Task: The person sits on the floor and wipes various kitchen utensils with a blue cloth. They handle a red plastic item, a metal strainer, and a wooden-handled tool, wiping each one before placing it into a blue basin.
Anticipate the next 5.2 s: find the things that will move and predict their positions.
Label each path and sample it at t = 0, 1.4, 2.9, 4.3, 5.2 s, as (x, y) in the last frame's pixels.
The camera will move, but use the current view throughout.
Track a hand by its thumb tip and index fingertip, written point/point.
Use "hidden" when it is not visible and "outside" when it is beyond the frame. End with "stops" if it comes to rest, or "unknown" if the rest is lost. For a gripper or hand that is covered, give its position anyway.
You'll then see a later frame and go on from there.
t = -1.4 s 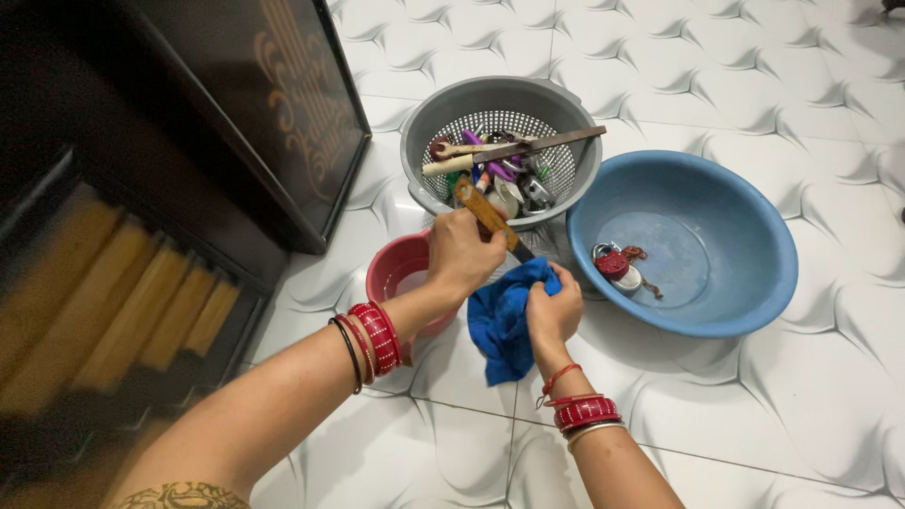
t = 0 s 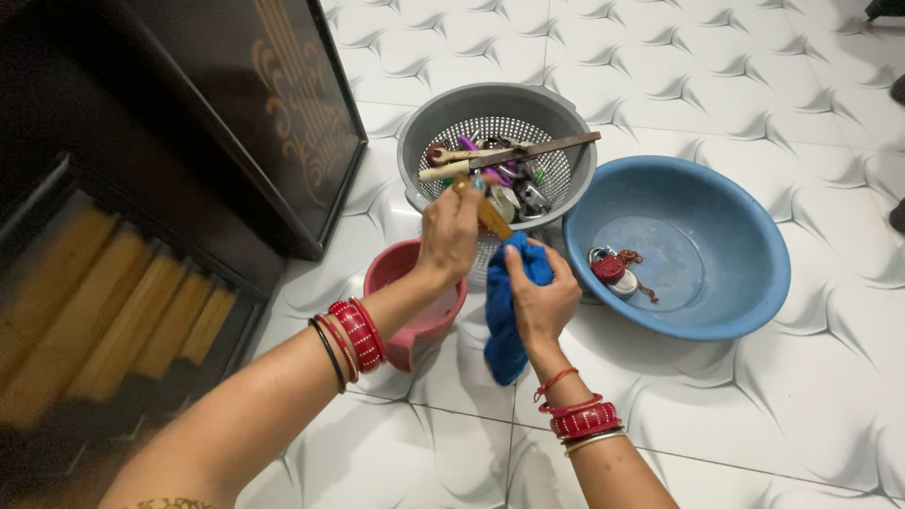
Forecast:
wooden-handled knife: (505, 233) (524, 203) hidden (488, 232) (504, 247)
blue cloth: (508, 304) (506, 273) (495, 273) (497, 293) (521, 304)
left hand: (478, 181)/(493, 182) (506, 184)/(503, 200) (494, 191)/(504, 191) (468, 212)/(482, 208) (460, 223)/(477, 213)
right hand: (512, 249)/(528, 240) (530, 232)/(545, 215) (504, 234)/(514, 204) (502, 257)/(509, 233) (537, 246)/(540, 228)

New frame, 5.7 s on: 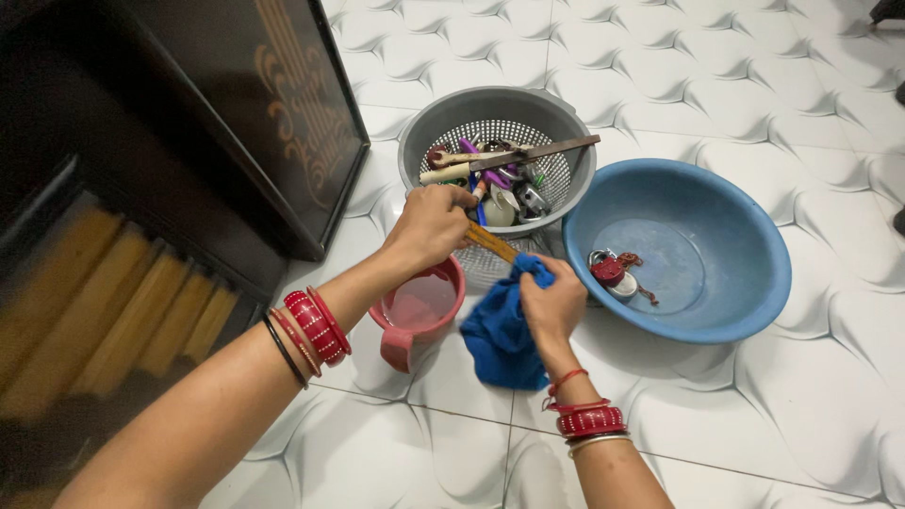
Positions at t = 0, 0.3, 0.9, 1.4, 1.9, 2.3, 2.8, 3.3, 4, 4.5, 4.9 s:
wooden-handled knife: (506, 253) (492, 260) (485, 263) (483, 250) (511, 173) (492, 186) (466, 194) (474, 193) (478, 203) (473, 216) (470, 231)
blue cloth: (503, 328) (503, 328) (501, 327) (543, 298) (487, 319) (443, 323) (455, 308) (448, 328) (443, 324) (438, 333) (460, 332)
left hand: (455, 216)/(473, 205) (463, 252)/(466, 243) (458, 282)/(458, 276) (426, 260)/(432, 247) (453, 208)/(457, 185) (438, 223)/(442, 197) (418, 233)/(419, 207) (419, 228)/(427, 201) (423, 237)/(430, 208) (422, 249)/(425, 217) (413, 249)/(427, 226)
right hand: (528, 270)/(531, 251) (512, 275)/(513, 256) (508, 275)/(504, 251) (575, 253)/(575, 234) (486, 263)/(491, 251) (409, 297)/(402, 270) (417, 297)/(419, 280) (418, 305)/(403, 279) (405, 294)/(404, 274) (411, 284)/(414, 275) (445, 257)/(458, 266)

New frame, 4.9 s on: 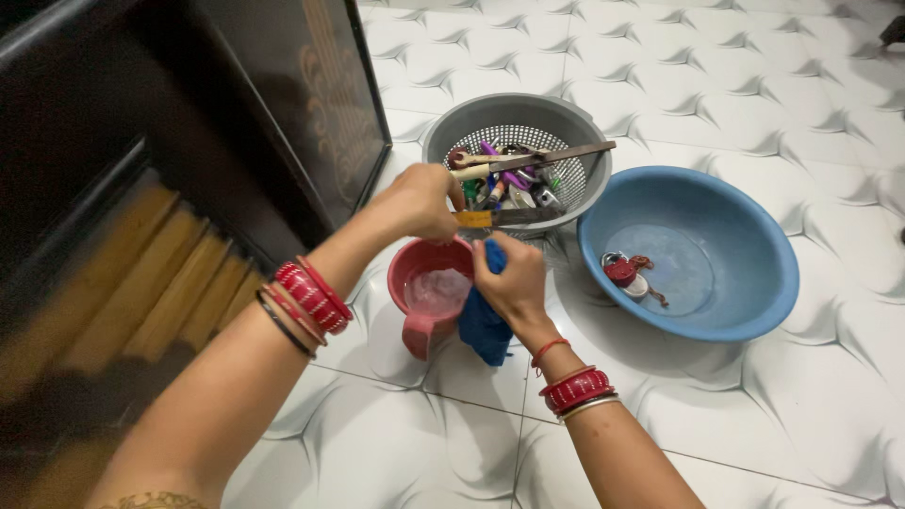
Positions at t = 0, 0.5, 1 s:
wooden-handled knife: (499, 218) (505, 249) (523, 239)
blue cloth: (485, 314) (551, 291) (552, 289)
left hand: (445, 232)/(458, 212) (480, 235)/(480, 202) (509, 175)/(517, 156)
right hand: (475, 241)/(486, 251) (568, 219)/(565, 213) (579, 213)/(583, 214)

